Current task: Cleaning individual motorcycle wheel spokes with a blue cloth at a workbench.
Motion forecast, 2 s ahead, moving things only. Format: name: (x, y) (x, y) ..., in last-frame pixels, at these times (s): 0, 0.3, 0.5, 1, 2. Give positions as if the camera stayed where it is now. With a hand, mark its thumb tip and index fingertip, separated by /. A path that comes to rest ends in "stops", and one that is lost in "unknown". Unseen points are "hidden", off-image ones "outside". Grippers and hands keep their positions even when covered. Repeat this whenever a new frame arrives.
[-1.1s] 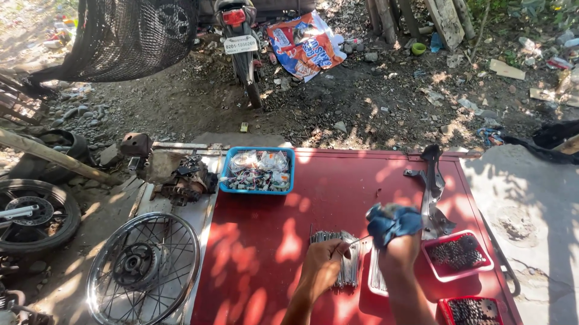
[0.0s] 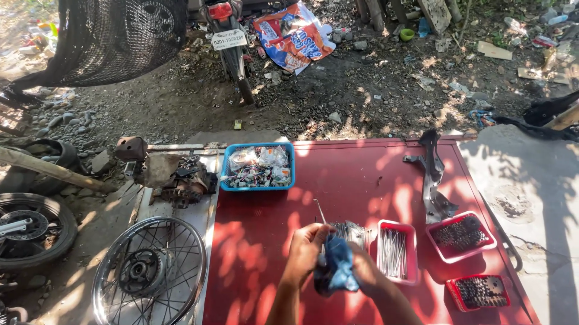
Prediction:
blue cloth: (337, 265) (338, 282) (357, 281) (392, 275) (394, 298)
thin metal wheel spoke: (325, 223) (305, 225) (319, 227) (359, 223) (382, 274)
left hand: (325, 227)/(331, 231) (300, 218)/(309, 218) (309, 219)/(318, 219) (357, 222)/(365, 223) (381, 275)/(382, 278)
right hand: (336, 258)/(326, 258) (328, 273)/(328, 282) (347, 273)/(355, 281) (381, 257)/(374, 258) (384, 275)/(387, 280)

